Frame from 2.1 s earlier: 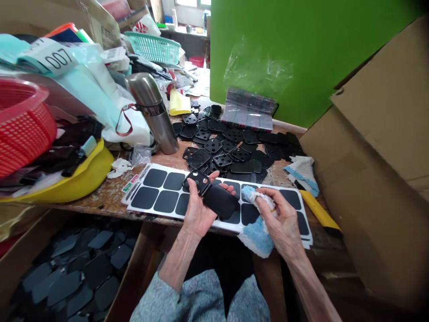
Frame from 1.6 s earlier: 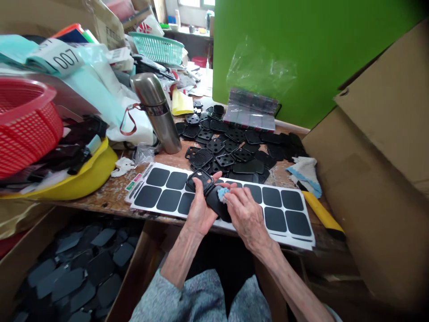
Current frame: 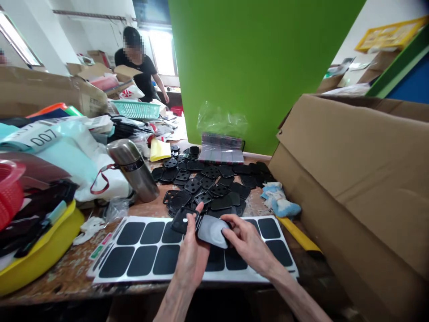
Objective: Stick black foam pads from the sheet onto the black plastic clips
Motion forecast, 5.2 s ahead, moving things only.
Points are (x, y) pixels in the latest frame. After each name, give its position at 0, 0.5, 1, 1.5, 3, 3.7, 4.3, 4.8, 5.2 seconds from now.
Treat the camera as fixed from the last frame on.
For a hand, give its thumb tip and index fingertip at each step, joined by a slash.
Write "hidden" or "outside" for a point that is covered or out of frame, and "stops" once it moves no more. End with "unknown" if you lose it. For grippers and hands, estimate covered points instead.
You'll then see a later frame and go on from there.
black hinged plastic clip: (203, 228) (214, 210) (213, 213) stops
black hinged plastic clip: hidden hidden hidden hidden hidden hidden hidden (229, 178) (215, 250)
left hand: (193, 213)/(201, 202) (206, 237)/(206, 230) (208, 248)/(208, 235) (211, 249)/(208, 233) (209, 249)/(206, 234) (206, 248)/(205, 233) (206, 249)/(205, 233) (198, 239)/(196, 229) (212, 244)/(208, 228)
right hand: (230, 223)/(224, 216) (235, 205)/(229, 202) (240, 242)/(235, 231) (240, 252)/(234, 237) (248, 267)/(244, 244) (241, 195)/(243, 190) (222, 177)/(225, 171) (235, 178)/(233, 183) (224, 272)/(215, 253)

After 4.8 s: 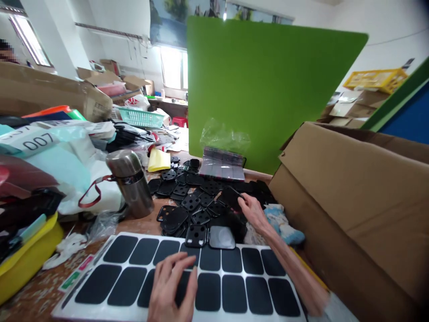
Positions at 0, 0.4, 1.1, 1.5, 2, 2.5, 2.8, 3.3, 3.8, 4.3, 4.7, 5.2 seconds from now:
black hinged plastic clip: (233, 197) (219, 287) outside (222, 320) outside outside outside (214, 320) outside (192, 320) (185, 318) outside
yellow utility knife: (310, 268) (310, 268) (310, 268) (310, 268) (310, 268) (310, 268) (310, 268) (310, 268) (290, 255) (309, 272) outside outside
left hand: (198, 269)/(196, 256) (217, 281)/(210, 255) (210, 321)/(216, 282) outside/(213, 295) (194, 318)/(213, 311) (192, 320)/(201, 312) (191, 316)/(203, 305) (172, 312)/(195, 285) (193, 289)/(201, 273) (197, 288)/(207, 276) (202, 311)/(212, 292) outside/(208, 307)
right hand: (239, 197)/(236, 203) (229, 319)/(219, 292) outside/(228, 321) outside (259, 292)/(238, 295) (258, 312)/(251, 269) (266, 298)/(248, 286) (252, 311)/(244, 307) (298, 266)/(290, 251) (309, 279)/(306, 267) outside/(227, 311) outside

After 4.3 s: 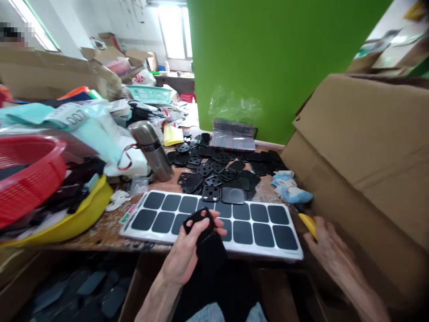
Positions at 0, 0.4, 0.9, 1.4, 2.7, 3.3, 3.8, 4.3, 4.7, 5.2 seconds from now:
black hinged plastic clip: (206, 237) (202, 235) (200, 245) (197, 251) hidden hidden hidden hidden hidden hidden
black hinged plastic clip: hidden hidden hidden hidden hidden hidden (226, 178) (223, 214) (221, 225) (227, 231)
yellow utility knife: (308, 224) (239, 253) (221, 261) (235, 237) (246, 185) (243, 185) (246, 195) (253, 227) (236, 257) (257, 248)
left hand: (209, 219)/(217, 215) (213, 231)/(221, 223) (212, 238)/(218, 231) (206, 247)/(213, 238) (201, 159)/(197, 156) (198, 150)/(195, 149) (215, 171)/(215, 169) (215, 207)/(218, 198) (221, 221)/(222, 210) (221, 234)/(220, 221)
right hand: (306, 227)/(306, 219) (239, 255)/(232, 233) (227, 260)/(219, 241) (239, 244)/(233, 232) (243, 188)/(243, 189) (241, 189)/(242, 190) (236, 187)/(235, 192) (239, 221)/(238, 215) (239, 250)/(227, 231) (249, 240)/(245, 231)

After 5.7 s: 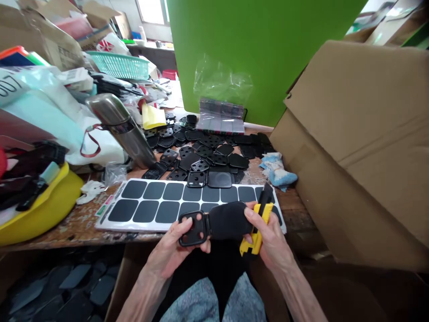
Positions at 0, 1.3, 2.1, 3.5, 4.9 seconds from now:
black hinged plastic clip: (214, 224) (204, 225) (204, 207) (204, 213) (195, 196)
blue and white cloth: (280, 175) (280, 175) (270, 167) (218, 184) (262, 164)
yellow utility knife: (259, 220) (246, 228) (276, 163) (220, 204) (282, 181)
left hand: (193, 221)/(205, 221) (191, 213)/(198, 206) (194, 206)/(194, 196) (204, 205)/(204, 193) (184, 199)/(186, 189)
right hand: (247, 209)/(243, 209) (228, 224)/(233, 215) (277, 167)/(275, 162) (229, 195)/(218, 194) (269, 156)/(266, 151)

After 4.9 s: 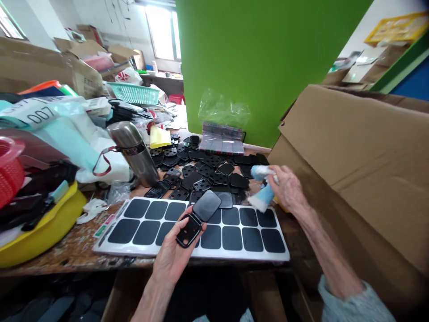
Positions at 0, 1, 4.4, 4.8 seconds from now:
black hinged plastic clip: (198, 217) (207, 208) stops
blue and white cloth: (263, 186) (272, 188) stops
left hand: (188, 220)/(190, 210) (187, 247)/(184, 229) (216, 257)/(224, 239) (217, 248)/(224, 231)
right hand: (269, 179)/(266, 174) (242, 203)/(242, 194) (270, 253)/(272, 234) outside/(221, 292)

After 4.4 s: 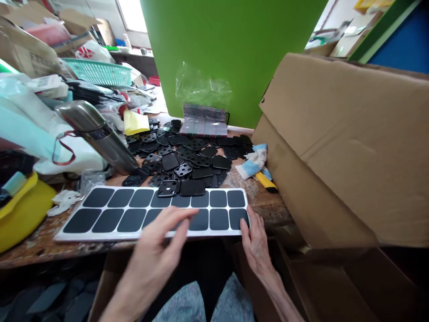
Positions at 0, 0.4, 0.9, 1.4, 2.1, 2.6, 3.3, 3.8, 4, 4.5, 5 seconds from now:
black hinged plastic clip: (182, 188) (182, 188) (182, 188) (182, 188) (182, 188) (182, 188) (175, 179) (188, 213) (190, 216) (196, 221) (195, 222)
black square foam pad: (238, 219) (238, 219) (238, 219) (235, 213) (231, 222) (256, 225) (252, 235) (201, 241) (186, 243) (178, 241) (176, 241)
left hand: (184, 229)/(194, 213) (195, 224)/(203, 209) (218, 216)/(224, 204) (217, 217)/(224, 205) (217, 219)/(223, 206) (212, 218)/(220, 205) (172, 192)/(177, 172) (181, 203)/(199, 204) (185, 206)/(202, 206) (187, 210)/(203, 213) (186, 212)/(203, 213)
right hand: (246, 223)/(248, 207) (206, 282)/(198, 260) (241, 217)/(231, 209) (237, 213)/(234, 214) (240, 213)/(235, 213) (276, 228)/(274, 220) (265, 241)/(263, 232) (232, 236)/(229, 243) (223, 235)/(218, 236) (215, 236)/(212, 240) (214, 236)/(210, 239)

